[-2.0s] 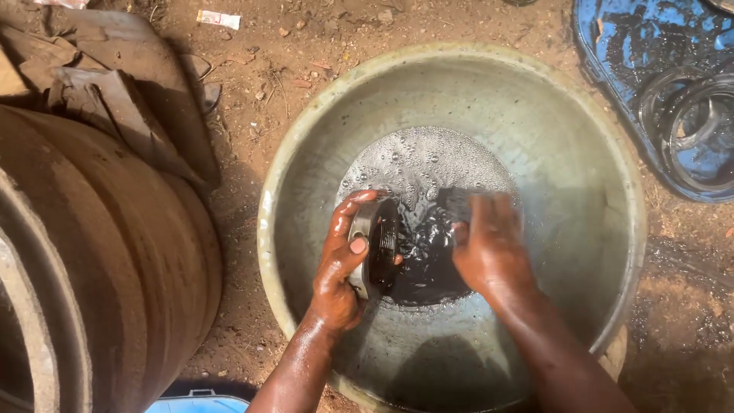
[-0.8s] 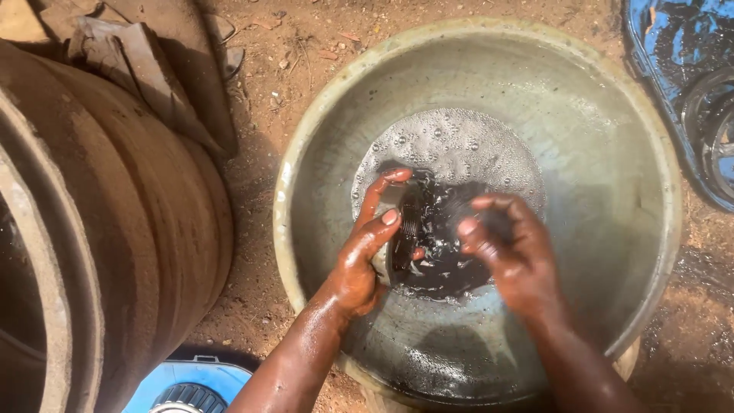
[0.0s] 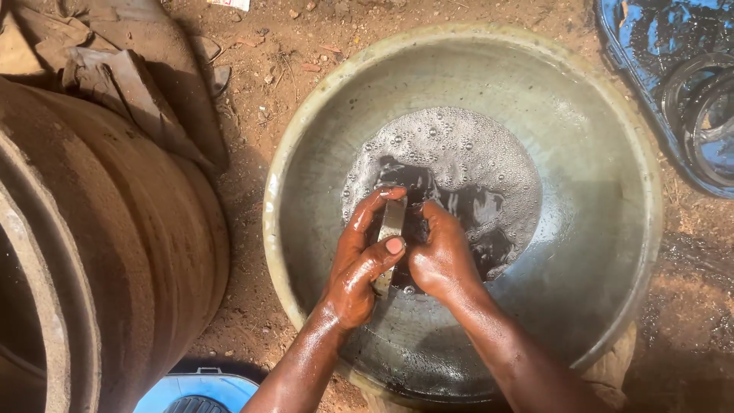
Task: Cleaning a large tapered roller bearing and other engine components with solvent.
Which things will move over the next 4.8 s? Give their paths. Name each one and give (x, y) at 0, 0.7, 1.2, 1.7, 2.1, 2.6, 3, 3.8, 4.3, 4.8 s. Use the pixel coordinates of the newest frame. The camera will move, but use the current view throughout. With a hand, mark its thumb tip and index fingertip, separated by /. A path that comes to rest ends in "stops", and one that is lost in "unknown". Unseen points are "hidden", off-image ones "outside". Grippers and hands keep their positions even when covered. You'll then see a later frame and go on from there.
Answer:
threaded metal ring nut: (390, 243) (384, 254) (384, 245) (378, 234) (394, 250) (364, 231) (384, 249) (369, 232) (391, 240) (396, 238)
dark scrubbing pad: (416, 225) (407, 242) (458, 222) (417, 239) (440, 229) (464, 219) (430, 236) (456, 227) (418, 229) hidden
left hand: (396, 247)/(398, 193) (387, 241)/(396, 198) (371, 228)/(384, 183) (401, 290)/(379, 195) (412, 302)/(395, 199) (291, 213)/(353, 173) (321, 224)/(389, 186) (335, 196)/(366, 177) (397, 252)/(400, 195) (399, 236)/(406, 190)
right hand: (398, 236)/(395, 215) (404, 247)/(406, 233) (451, 227)/(459, 215) (392, 243)/(395, 236) (385, 259)/(393, 232) (441, 218)/(445, 234) (407, 240)/(416, 234) (451, 238)/(453, 212) (398, 244)/(404, 226) (414, 237)/(410, 229)

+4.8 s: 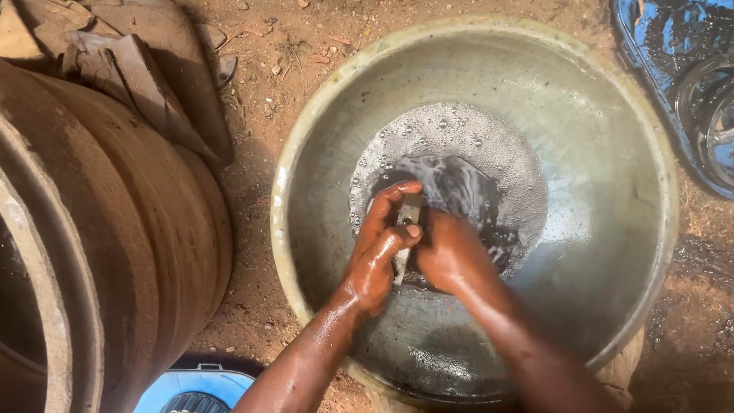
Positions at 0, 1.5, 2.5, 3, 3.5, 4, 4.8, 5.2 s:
threaded metal ring nut: (407, 235) (410, 246) (383, 246) (418, 266) (386, 247) (386, 239) (405, 253) (390, 244)
dark scrubbing pad: hidden (433, 226) (460, 227) (442, 242) (497, 195) (428, 229) (431, 228) (466, 224)
left hand: (410, 233)/(418, 187) (416, 246)/(422, 189) (389, 234)/(383, 192) (399, 227)/(425, 184) (375, 215)/(396, 195) (388, 230)/(393, 188) (405, 240)/(408, 202) (381, 229)/(387, 189)
right hand: (422, 234)/(418, 226) (422, 227)/(425, 206) (437, 246)/(452, 212) (417, 256)/(414, 235) (470, 203)/(490, 189) (416, 253)/(431, 223) (421, 244)/(411, 226) (455, 236)/(454, 214)

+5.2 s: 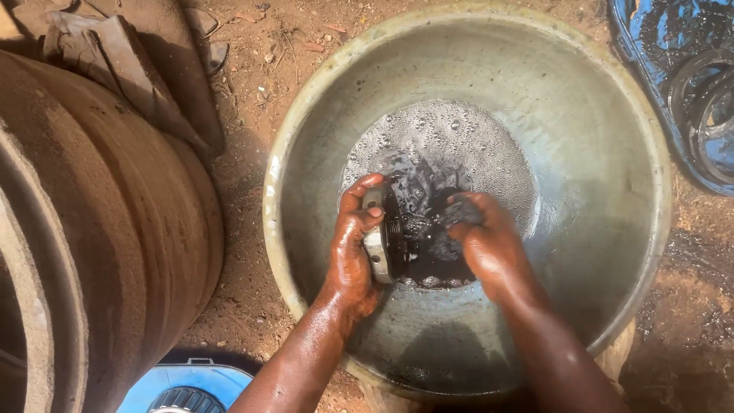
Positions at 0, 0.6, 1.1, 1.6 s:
threaded metal ring nut: (384, 233) (389, 239) (403, 244) (389, 247)
dark scrubbing pad: (461, 215) (414, 222) (425, 220) (409, 230)
left hand: (376, 217)/(382, 177) (393, 245)/(397, 181) (402, 252)/(411, 190) (390, 243)/(397, 190)
right hand: (449, 227)/(449, 205) (395, 241)/(404, 204) (402, 234)/(404, 214) (397, 239)/(402, 226)

